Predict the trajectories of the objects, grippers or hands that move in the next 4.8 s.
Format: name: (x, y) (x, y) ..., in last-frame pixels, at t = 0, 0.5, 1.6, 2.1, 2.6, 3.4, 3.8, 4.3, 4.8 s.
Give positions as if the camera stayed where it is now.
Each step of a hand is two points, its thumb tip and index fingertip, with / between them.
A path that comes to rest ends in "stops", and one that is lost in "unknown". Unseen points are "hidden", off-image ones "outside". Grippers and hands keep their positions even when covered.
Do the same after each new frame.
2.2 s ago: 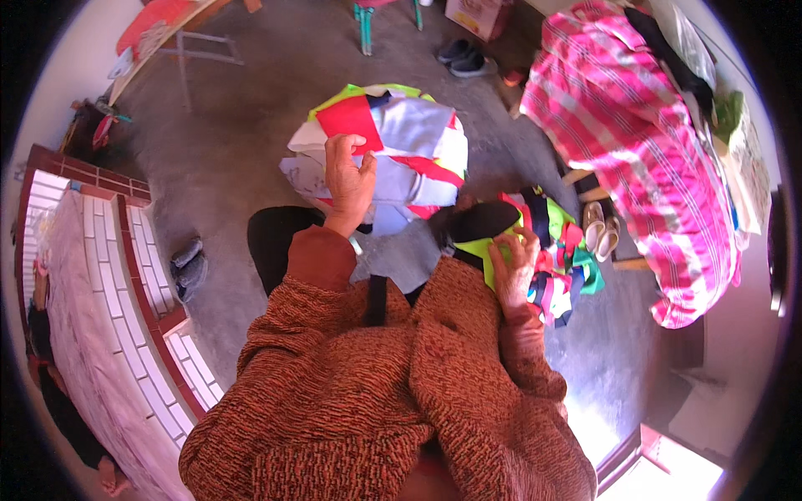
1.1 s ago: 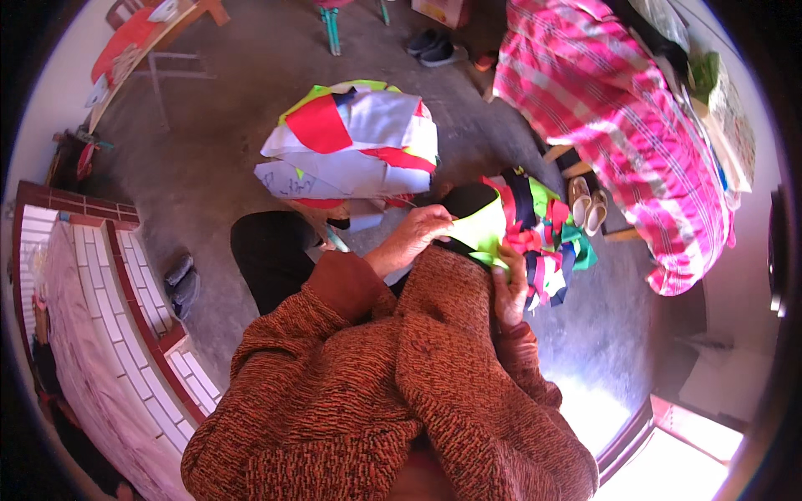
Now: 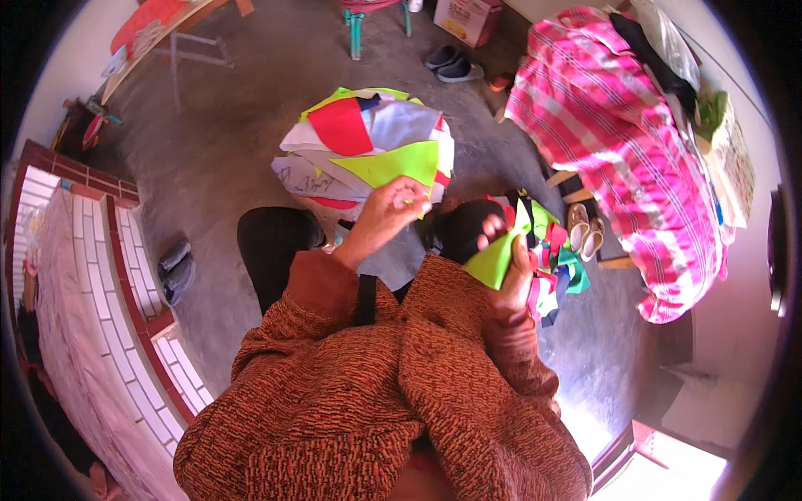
small neon green fabric triangle: (497, 256) (483, 238) (377, 115) (392, 115) stops
left hand: (426, 207)/(426, 198) (460, 254)/(454, 255) (363, 133)/(350, 128) (389, 128)/(381, 106) (393, 130)/(387, 107) (382, 129)/(378, 106) (378, 125)/(373, 101) stops
right hand: (522, 236)/(507, 224) (512, 222)/(494, 203) (479, 229)/(480, 212) (466, 228)/(470, 214) (448, 227)/(450, 215) (442, 229)/(443, 217) (437, 230)/(437, 215) (468, 233)/(467, 217) (509, 254)/(506, 251)

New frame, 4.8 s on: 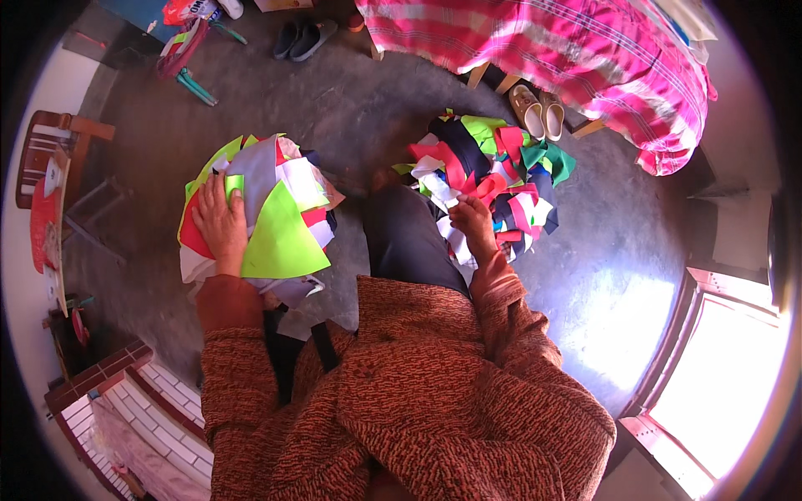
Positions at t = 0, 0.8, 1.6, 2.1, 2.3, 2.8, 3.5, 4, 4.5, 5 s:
maroon fabric piece: hidden hidden hidden hidden hidden hidden hidden (547, 172) (502, 212) (422, 254)
bunch of neon green fabric scraps: hidden hidden hidden hidden hidden hidden (535, 166) (588, 162) (529, 147) (439, 177)
left hand: (235, 193)/(219, 172) (232, 199)/(219, 177) (233, 204)/(218, 182) (233, 200)/(220, 178) (233, 202)/(219, 179) (233, 205)/(218, 183) (232, 199)/(219, 178) (237, 193)/(220, 173) (240, 186)/(219, 169) (393, 259)/(374, 232)
right hand: (461, 203)/(457, 198) (455, 201)/(463, 189) (470, 176)/(479, 152) (499, 173)/(500, 168) (507, 170)/(504, 172) (478, 175)/(496, 168) (530, 175)/(530, 169) (578, 164)/(578, 155) (546, 165)/(522, 151) (446, 198)/(427, 181)

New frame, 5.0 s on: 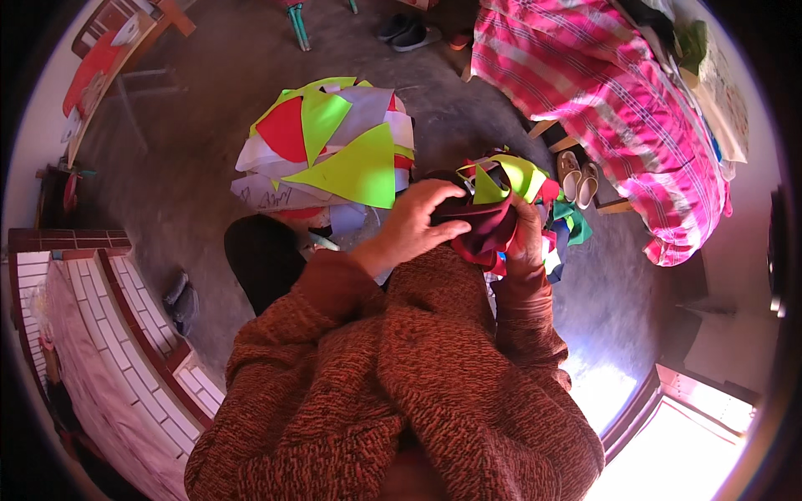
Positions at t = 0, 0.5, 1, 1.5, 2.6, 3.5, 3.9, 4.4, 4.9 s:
maroon fabric piece: (480, 228) (433, 221) (472, 233) (479, 241) (457, 254) (461, 258) (455, 260) (456, 271) (409, 257)
bunch of neon green fabric scraps: (511, 178) (486, 193) (483, 194) (485, 207) (486, 226) (477, 230) stops
left hand: (460, 219)/(457, 190) (417, 200)/(431, 206) (452, 277)/(458, 266) (446, 299)/(437, 288) (435, 293)/(443, 280) (441, 271)/(440, 263) (423, 289)/(425, 280) (424, 290)/(412, 276) (360, 249)/(369, 218)
right hand: (511, 194)/(500, 178) (481, 199)/(482, 184) (503, 203)/(480, 190) (505, 211)/(491, 198) (517, 220)/(519, 191) (473, 223)/(473, 209) (493, 210)/(482, 207) (504, 214)/(495, 210) (493, 222)/(497, 212)

